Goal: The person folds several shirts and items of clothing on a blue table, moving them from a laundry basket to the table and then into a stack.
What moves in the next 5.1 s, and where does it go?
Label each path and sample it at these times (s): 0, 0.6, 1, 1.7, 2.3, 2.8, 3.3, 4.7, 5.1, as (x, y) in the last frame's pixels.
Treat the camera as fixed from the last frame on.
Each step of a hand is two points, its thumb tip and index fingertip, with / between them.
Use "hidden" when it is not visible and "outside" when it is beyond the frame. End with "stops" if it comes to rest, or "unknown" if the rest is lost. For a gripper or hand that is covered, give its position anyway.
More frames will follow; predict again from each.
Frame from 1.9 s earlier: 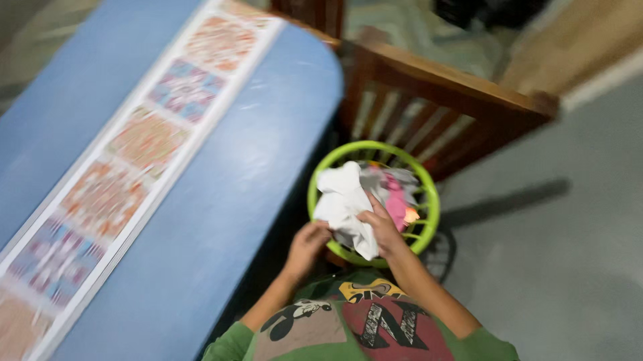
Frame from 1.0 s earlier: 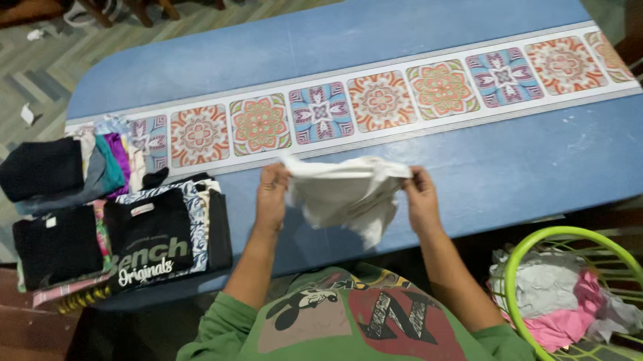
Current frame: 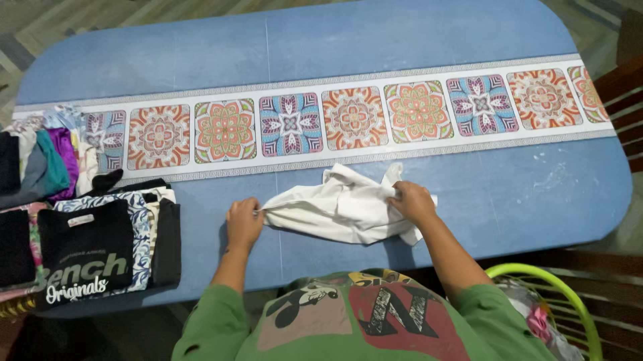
white T-shirt with cat print: (347, 207) (340, 197) (313, 163) (317, 178) (316, 193) (321, 187) (317, 193) (310, 177) (305, 184)
left hand: (263, 211)/(256, 207) (207, 237)/(207, 229) (185, 113)/(169, 95) (252, 223)/(235, 210) (204, 200)/(214, 198) (229, 200)/(235, 203) (200, 212)/(208, 214) (217, 230)/(216, 237) (233, 238)/(222, 232)
right hand: (386, 199)/(396, 183) (467, 192)/(467, 184) (424, 80)/(429, 68) (403, 239)/(392, 225) (405, 163)/(390, 174) (400, 175)/(402, 183) (424, 176)/(418, 181) (402, 199)/(407, 207) (381, 203)/(389, 192)

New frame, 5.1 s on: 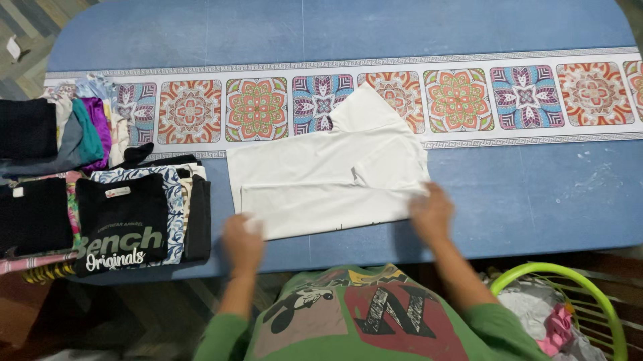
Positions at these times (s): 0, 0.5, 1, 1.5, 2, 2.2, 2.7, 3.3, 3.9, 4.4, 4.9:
white T-shirt with cat print: (334, 176) (332, 178) (334, 181) (327, 185) (332, 186) (333, 180) (334, 177) (330, 181) (325, 187) (332, 204) (318, 201)
left hand: (260, 227)/(249, 220) (275, 228)/(263, 205) (255, 232)/(245, 209) (266, 233)/(254, 209) (268, 231)/(257, 208) (268, 229)/(256, 206) (269, 228)/(257, 205) (271, 228)/(259, 204) (267, 230)/(256, 206) (258, 236)/(250, 218) (235, 162)/(231, 150)
right hand: (410, 200)/(419, 189) (392, 209)/(402, 187) (434, 218)/(443, 208) (397, 169)/(410, 161) (372, 210)/(370, 205) (362, 227)/(360, 220) (362, 238)/(362, 227) (339, 213)/(348, 184) (415, 220)/(431, 204) (430, 211)/(441, 199) (372, 132)/(387, 118)

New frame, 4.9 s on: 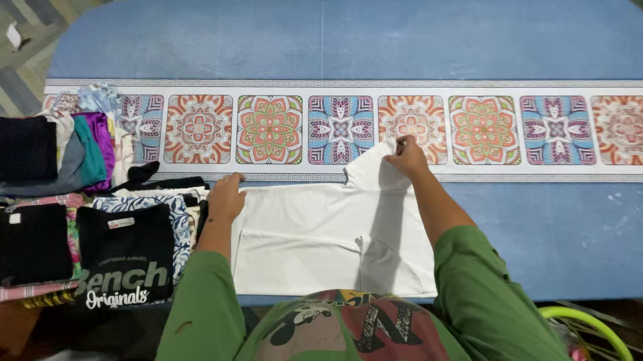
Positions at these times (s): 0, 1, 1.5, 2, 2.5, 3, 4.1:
white T-shirt with cat print: (332, 233) (331, 251) (330, 256) (329, 262) (330, 265) (329, 261) (351, 268)
left hand: (246, 193)/(241, 181) (243, 262)/(233, 249) (254, 290)/(249, 275) (243, 284)/(242, 280) (244, 291)/(238, 279) (270, 269)/(262, 242) (368, 291)/(369, 285)
right hand: (386, 159)/(401, 144) (424, 224)/(428, 223) (413, 256)/(430, 257) (417, 258)/(426, 260) (421, 272)/(437, 267) (413, 247)/(421, 232) (428, 302)/(419, 277)

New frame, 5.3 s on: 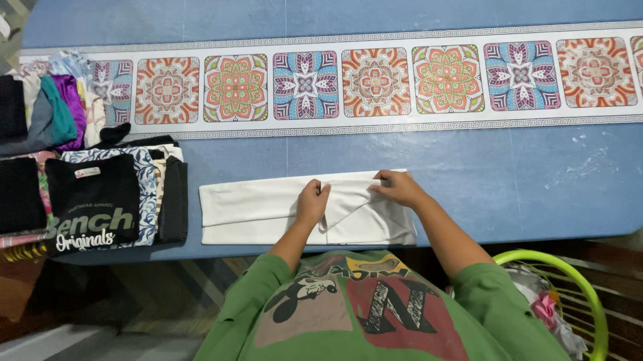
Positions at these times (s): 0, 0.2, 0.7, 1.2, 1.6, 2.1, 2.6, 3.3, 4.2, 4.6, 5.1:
white T-shirt with cat print: (306, 209) (306, 211) (308, 208) (310, 208) (297, 208) (312, 197) (326, 197) (275, 198) (264, 204) (261, 203) (273, 197)
left hand: (328, 186)/(320, 195) (328, 185)/(321, 192) (348, 210)/(342, 179) (225, 210)/(204, 204) (213, 213)/(202, 211) (260, 230)/(264, 210) (258, 210)/(252, 201) (226, 198)/(220, 192) (244, 209)/(228, 199) (244, 196)/(235, 185) (258, 247)/(265, 231)
right hand: (372, 188)/(375, 183) (373, 179)/(375, 176) (350, 201)/(355, 172) (349, 203)/(348, 183) (241, 223)/(236, 211) (287, 207)/(293, 199) (304, 213)/(308, 206) (247, 205)/(245, 199) (289, 210)/(299, 198) (273, 224)/(293, 195) (306, 202)/(312, 197)

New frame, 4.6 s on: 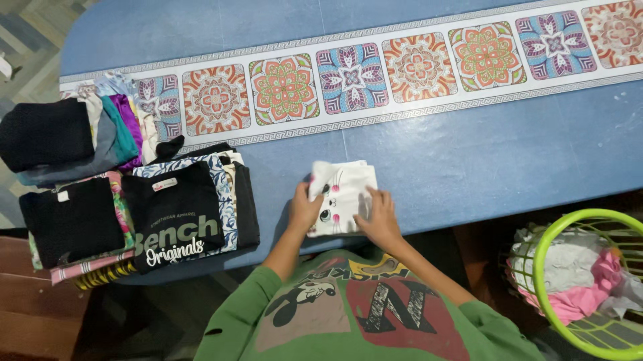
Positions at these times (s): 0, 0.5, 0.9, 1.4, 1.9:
white T-shirt with cat print: (341, 199) (353, 191) (349, 192) (342, 216) (191, 207)
left hand: (323, 193)/(311, 184) (357, 239)/(363, 222) (327, 215)/(305, 206) (319, 226)/(324, 222) (149, 240)/(134, 218)
right hand: (356, 217)/(372, 187) (381, 193)/(380, 189) (371, 201)/(385, 195) (363, 224)/(360, 226) (235, 219)/(236, 205)

